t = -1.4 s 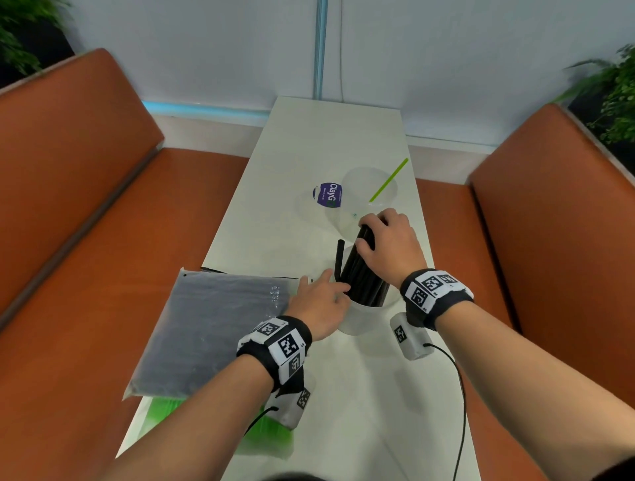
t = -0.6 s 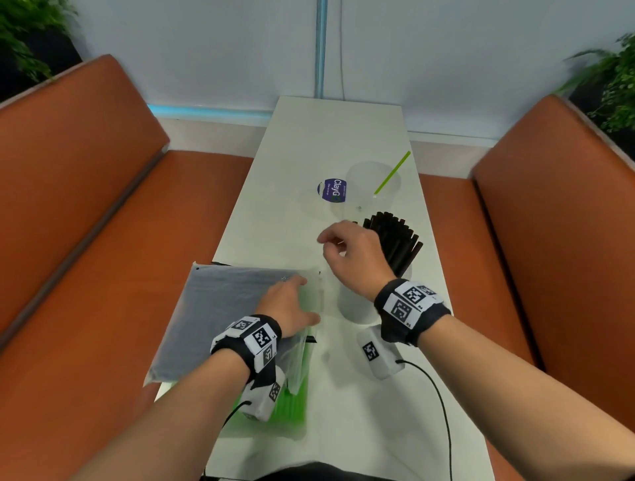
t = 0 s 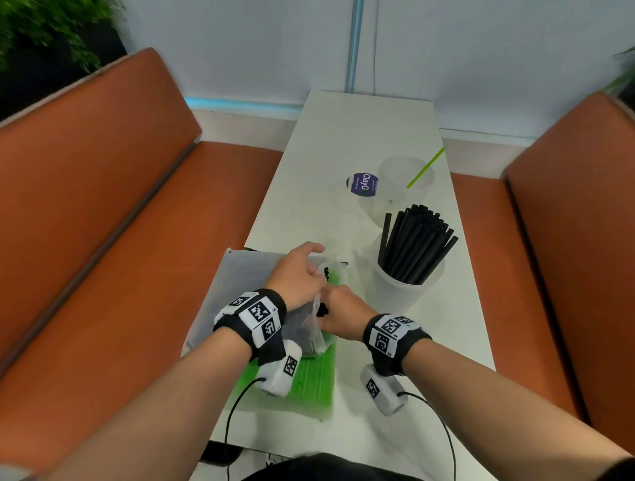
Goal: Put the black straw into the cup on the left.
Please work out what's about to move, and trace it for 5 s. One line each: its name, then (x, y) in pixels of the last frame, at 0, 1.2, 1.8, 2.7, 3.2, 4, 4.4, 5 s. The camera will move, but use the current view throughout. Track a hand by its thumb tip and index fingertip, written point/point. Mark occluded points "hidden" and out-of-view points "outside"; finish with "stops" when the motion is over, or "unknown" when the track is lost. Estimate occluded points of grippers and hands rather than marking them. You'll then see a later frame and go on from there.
bundle of black straws: hidden (324, 313) (378, 302) (403, 292) (444, 228) (424, 248) (479, 225) (442, 245)
left hand: (318, 276)/(325, 248) (318, 281)/(327, 256) (318, 266)/(325, 259) (389, 230)/(405, 231) (423, 296)/(419, 259) (344, 226)/(366, 230) (369, 269)/(379, 248) (379, 291)/(392, 263)
right hand: (313, 317)/(317, 317) (328, 316)/(328, 311) (426, 329)/(425, 326) (388, 307)/(394, 300) (408, 222)/(413, 217) (453, 204)/(453, 209) (499, 187)/(502, 188) (435, 228)/(440, 223)

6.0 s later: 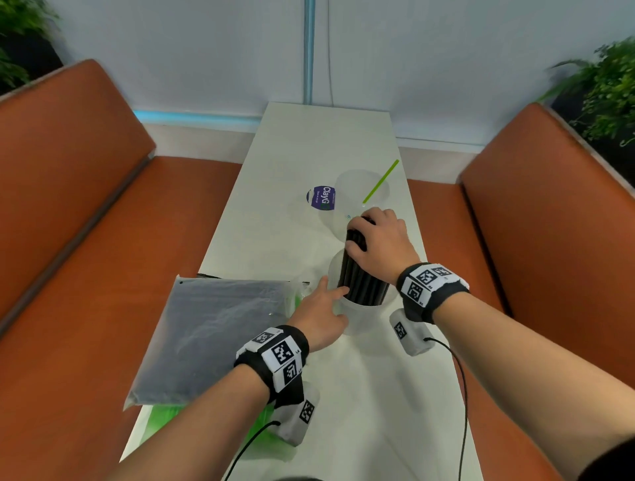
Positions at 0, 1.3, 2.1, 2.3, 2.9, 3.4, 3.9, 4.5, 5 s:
translucent plastic bag of black straws: (216, 339) (199, 334) (202, 337) (201, 337) (207, 338) (212, 337) stops
bundle of black straws: hidden hidden hidden hidden (296, 332) (359, 327) (349, 320) (396, 255) (391, 278)
left hand: (341, 315)/(349, 284) (262, 308)/(267, 298) (264, 314)/(271, 305) (264, 313)/(271, 306) (266, 309)/(273, 304) (268, 299)/(276, 297) (300, 249)/(325, 265) (379, 338)/(374, 296) (352, 337)/(349, 313)
right hand: (348, 242)/(349, 230) (266, 347)/(266, 346) (260, 343)/(261, 346) (265, 343)/(267, 347) (315, 334)/(310, 331) (417, 346)/(408, 350) (382, 350)/(378, 347) (354, 264)/(359, 256) (402, 234)/(408, 235)

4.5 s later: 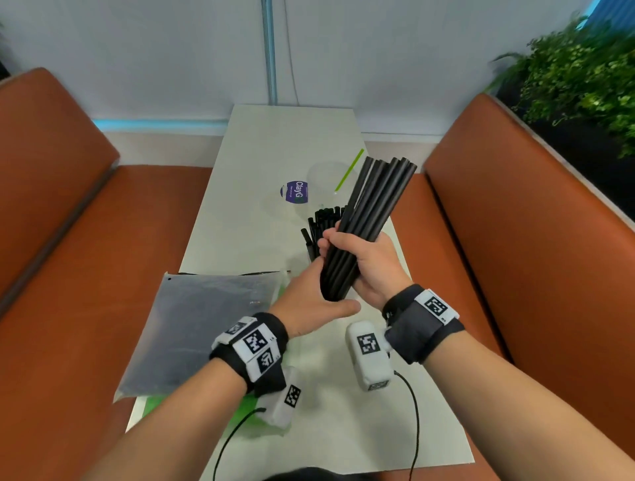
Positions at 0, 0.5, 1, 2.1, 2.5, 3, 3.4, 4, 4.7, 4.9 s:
large bunch of black straws: (323, 230) (323, 230) (323, 230) (323, 230) (325, 241) (331, 250) (333, 249) (339, 244) stops
bundle of black straws: (365, 226) (363, 248) (355, 236) (359, 246) hidden hidden hidden hidden hidden hidden
left hand: (356, 302)/(350, 267) (333, 305)/(328, 285) (280, 232)/(303, 236) (315, 297)/(325, 267) (316, 296)/(324, 267) (314, 300)/(325, 269) (315, 298)/(325, 268) (270, 314)/(267, 291) (252, 298)/(251, 271) (251, 299)/(251, 271)
right hand: (328, 238)/(332, 231) (369, 207)/(374, 207) (370, 196)/(376, 196) (345, 239)/(353, 232) (309, 253)/(313, 204) (313, 226)/(317, 218) (318, 224)/(330, 206) (296, 233)/(283, 233) (253, 329)/(245, 328) (254, 328)/(249, 326)

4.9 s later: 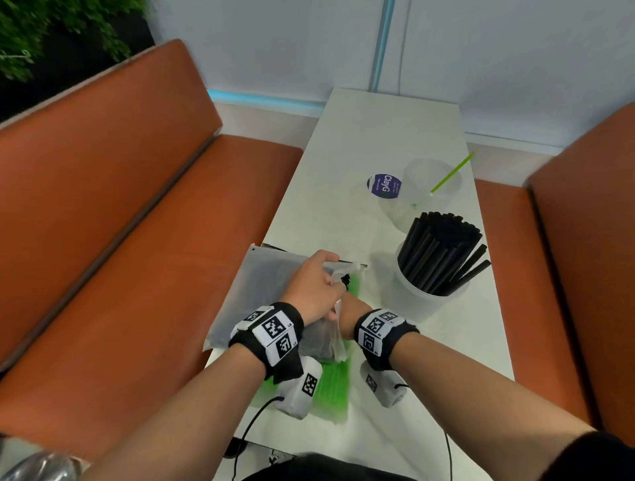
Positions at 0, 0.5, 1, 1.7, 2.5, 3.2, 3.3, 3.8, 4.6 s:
bundle of black straws: hidden hidden hidden (361, 314) (418, 301) (468, 232) (465, 226) (455, 250) (497, 233)
left hand: (337, 286)/(340, 258) (338, 285)/(341, 258) (338, 286)/(341, 262) (340, 285)/(344, 264) (389, 236)/(401, 230) (446, 309)/(443, 260) (437, 302)/(431, 266) (415, 301)/(407, 281) (393, 246)/(402, 248)
right hand: (331, 314)/(330, 312) (330, 319)/(331, 300) (336, 315)/(332, 309) (384, 326)/(378, 322) (418, 331)/(415, 320) (430, 237)/(433, 230) (423, 233)/(427, 225) (474, 205)/(482, 204) (522, 190)/(535, 190)

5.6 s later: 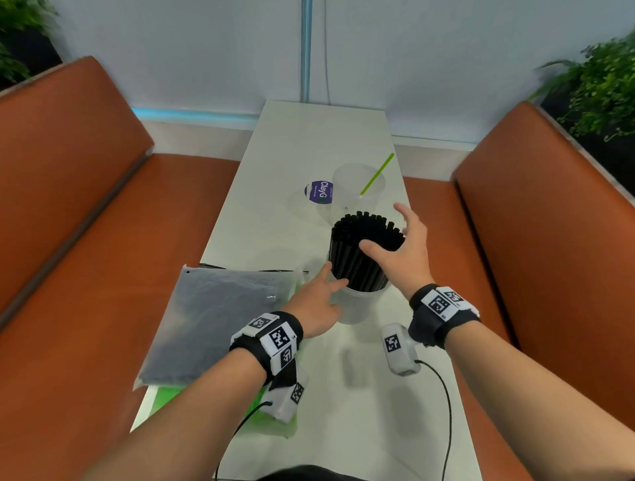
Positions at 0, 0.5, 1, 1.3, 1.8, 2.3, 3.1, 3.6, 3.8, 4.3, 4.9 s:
bundle of black straws: hidden hidden hidden hidden hidden hidden hidden (290, 320) (292, 317) (317, 315) (344, 308)
left hand: (335, 305)/(349, 277) (335, 304)/(349, 276) (307, 304)/(301, 273) (280, 305)/(283, 281) (276, 292)/(280, 265) (275, 293)/(280, 265) (272, 293)/(275, 266) (274, 292)/(277, 266) (270, 291)/(274, 267) (268, 283)/(274, 267) (268, 270)/(274, 268)
right hand: (365, 241)/(391, 206) (335, 240)/(340, 221) (325, 224)/(317, 219) (303, 291)/(291, 300) (281, 326)/(267, 303) (272, 314)/(271, 304) (289, 322)/(284, 308) (294, 327)/(295, 323) (306, 327)/(302, 324) (358, 334)/(353, 331) (387, 346)/(389, 343)

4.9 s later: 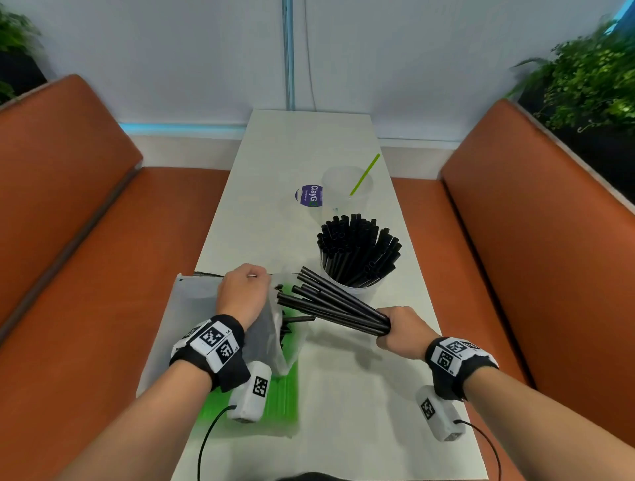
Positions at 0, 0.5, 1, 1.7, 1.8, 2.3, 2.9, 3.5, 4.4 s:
bundle of black straws: (339, 305) (326, 304) (348, 242) (361, 230) (366, 225) (362, 227) (366, 231) (393, 223) hidden
left hand: (262, 272)/(268, 270) (279, 249)/(295, 258) (325, 287)/(318, 247) (327, 297)/(319, 292) (328, 268)/(324, 267) (286, 219)/(320, 233) (336, 293)/(344, 280) (319, 307)/(333, 272) (319, 302)/(335, 271)
right hand: (383, 340)/(384, 336) (351, 330)/(349, 324) (320, 264)/(325, 258) (349, 196)/(358, 197) (363, 192)/(372, 193) (361, 191)/(369, 195) (364, 189)/(375, 181) (399, 181)/(413, 178) (343, 274)/(364, 222)

